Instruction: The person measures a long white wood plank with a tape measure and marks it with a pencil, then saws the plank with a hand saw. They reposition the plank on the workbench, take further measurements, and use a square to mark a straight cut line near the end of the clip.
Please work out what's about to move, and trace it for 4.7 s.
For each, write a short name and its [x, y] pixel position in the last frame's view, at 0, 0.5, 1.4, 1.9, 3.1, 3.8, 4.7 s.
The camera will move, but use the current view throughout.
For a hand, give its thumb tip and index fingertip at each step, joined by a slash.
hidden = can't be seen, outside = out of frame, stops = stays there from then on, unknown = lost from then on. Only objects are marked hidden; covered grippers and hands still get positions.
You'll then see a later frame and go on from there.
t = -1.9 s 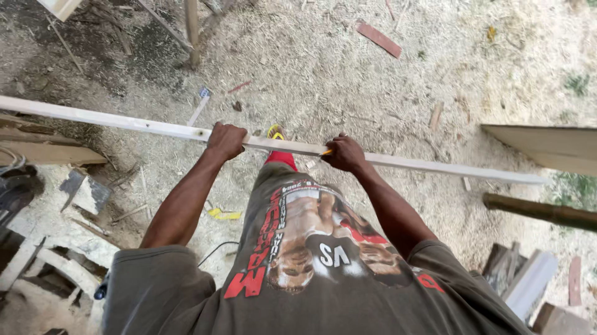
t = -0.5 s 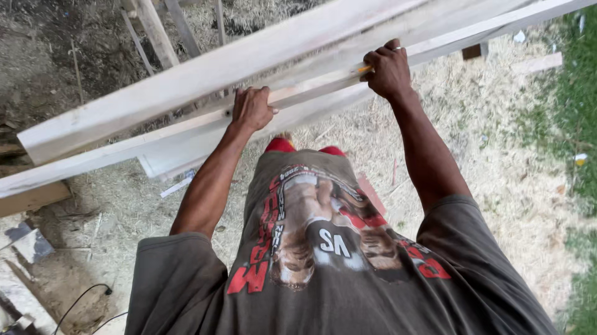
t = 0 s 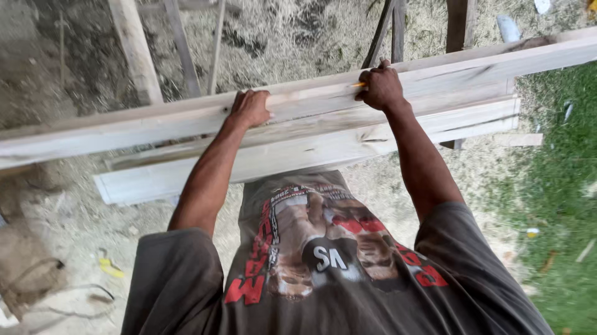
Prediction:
long pale wood plank: [312, 98] [308, 93] [235, 138] [235, 138] hidden hidden hidden
yellow pencil: [359, 85] [348, 82] [187, 226] [146, 316] outside outside outside
left hand: [274, 116]/[268, 96] [266, 123]/[259, 77] [198, 244]/[177, 245] [181, 319]/[178, 322] outside outside outside
right hand: [355, 97]/[361, 83] [344, 111]/[350, 73] [191, 225]/[172, 224] [151, 309]/[143, 322] outside outside outside

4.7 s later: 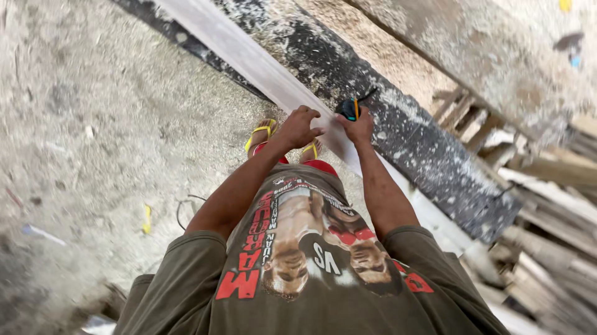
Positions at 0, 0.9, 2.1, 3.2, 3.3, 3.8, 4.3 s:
yellow pencil: [356, 109] [248, 73] outside outside outside outside outside
black, orange and green tape measure: [348, 109] [237, 100] outside outside outside outside outside
left hand: [324, 132]/[319, 115] [226, 89]/[233, 87] outside outside outside outside outside
right hand: [331, 112]/[357, 101] [235, 105]/[235, 83] outside outside outside outside outside

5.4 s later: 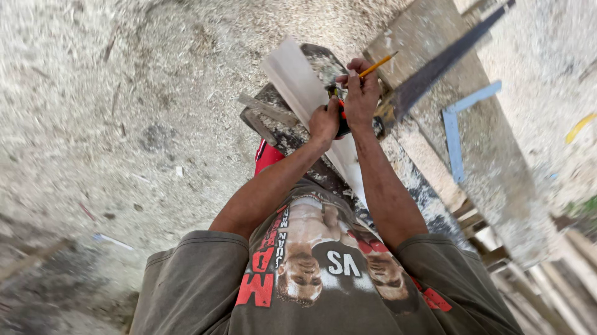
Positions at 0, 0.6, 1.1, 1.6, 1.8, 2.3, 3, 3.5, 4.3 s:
yellow pencil: [375, 66] [437, 165] [462, 168] [474, 160] [474, 160] [474, 160] hidden hidden hidden
black, orange and green tape measure: [340, 114] [407, 152] [450, 149] [468, 145] [468, 145] [468, 145] hidden hidden hidden
hand saw with wooden handle: [437, 65] [437, 65] [437, 65] [437, 65] [437, 65] [398, 109] [373, 115] [286, 96] [269, 79]
long white plank with a knot: [347, 163] [347, 163] [347, 163] [347, 163] [347, 163] [347, 163] [357, 184] [346, 160] [311, 132]
left hand: [336, 94]/[340, 112] [437, 154]/[413, 145] [468, 159]/[484, 140] [476, 153]/[499, 141] [455, 137]/[468, 127] [359, 67]/[359, 60] [307, 37]/[303, 36] [295, 42]/[297, 41] [298, 47]/[294, 48]
right hand: [354, 65]/[354, 55] [432, 166]/[435, 160] [458, 171]/[475, 164] [465, 159]/[492, 156] [429, 156]/[449, 147] [358, 135]/[366, 116] [351, 128]/[361, 124] [258, 123]/[272, 115] [231, 104]/[249, 104]

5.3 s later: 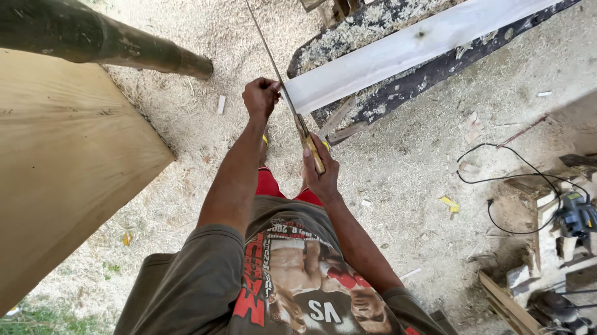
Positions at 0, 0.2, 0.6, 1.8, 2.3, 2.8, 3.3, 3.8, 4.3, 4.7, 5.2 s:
hand saw with wooden handle: [289, 100] [288, 102] [291, 112] [301, 123] [295, 113] [292, 106] [291, 103] [291, 98] [290, 98] [290, 102] [290, 95]
long white plank with a knot: [420, 42] [416, 44] [375, 65] [385, 67] [381, 72] [384, 72] [384, 76] [384, 75] [381, 77] [423, 55] [430, 51]
left hand: [280, 76]/[280, 79] [280, 78]/[281, 80] [278, 79]/[279, 81] [283, 82]/[284, 85] [283, 83]/[284, 85] [283, 84]/[285, 87] [282, 85]/[284, 87] [284, 85]/[285, 87] [285, 84]/[285, 87] [284, 86]/[285, 89] [304, 87]/[300, 70]
right hand: [307, 151]/[310, 135] [308, 152]/[311, 135] [311, 158]/[314, 140] [316, 171]/[322, 150] [310, 159]/[315, 139] [306, 151]/[311, 129] [304, 143]/[309, 123] [300, 136]/[305, 116] [300, 133]/[304, 114] [304, 147]/[309, 127] [289, 128]/[299, 101]

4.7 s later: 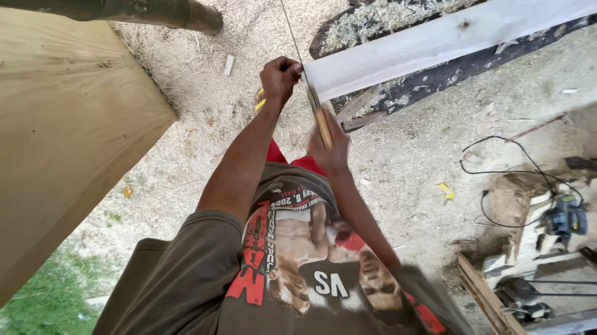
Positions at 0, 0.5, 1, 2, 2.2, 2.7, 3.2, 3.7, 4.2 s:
hand saw with wooden handle: [306, 79] [307, 71] [327, 142] [331, 154] [316, 107] [320, 118] [323, 134] [327, 142] [333, 159]
left hand: [301, 58]/[301, 61] [321, 62]/[319, 41] [326, 63]/[320, 59] [329, 56]/[322, 53] [329, 52]/[323, 54] [330, 48]/[326, 50] [327, 52]/[325, 49] stops
right hand: [315, 129]/[323, 108] [302, 106]/[316, 78] [333, 191]/[346, 168] [343, 206]/[351, 182] [327, 153]/[334, 129] [327, 164]/[334, 142] [332, 176]/[340, 154] [339, 187]/[345, 164] [343, 201]/[349, 176]

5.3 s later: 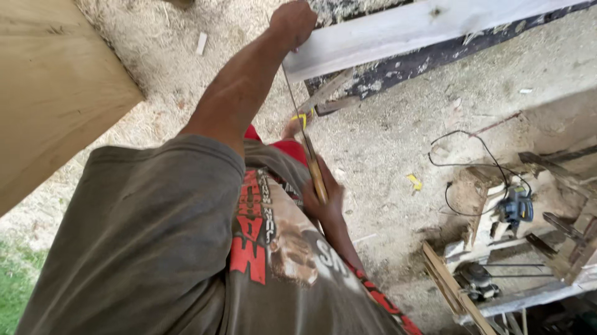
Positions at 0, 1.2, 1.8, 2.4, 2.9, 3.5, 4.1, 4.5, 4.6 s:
hand saw with wooden handle: [299, 123] [282, 62] [282, 60] [285, 77] [284, 72] [291, 93] [302, 134] [285, 76] [297, 121]
long white plank with a knot: [429, 22] [431, 21] [430, 23] [416, 29] [389, 39] [423, 26] [426, 26] [393, 39] [406, 31]
left hand: [304, 32]/[298, 36] [299, 50]/[300, 38] [302, 40]/[299, 33] [299, 47]/[301, 33] [301, 45]/[303, 33] stops
right hand: [308, 166]/[316, 144] [287, 114]/[294, 87] [287, 110]/[292, 83] [293, 131]/[300, 108] [290, 120]/[298, 97] [297, 149]/[306, 124] [307, 177]/[317, 152] [290, 122]/[298, 98] [300, 165]/[311, 140]

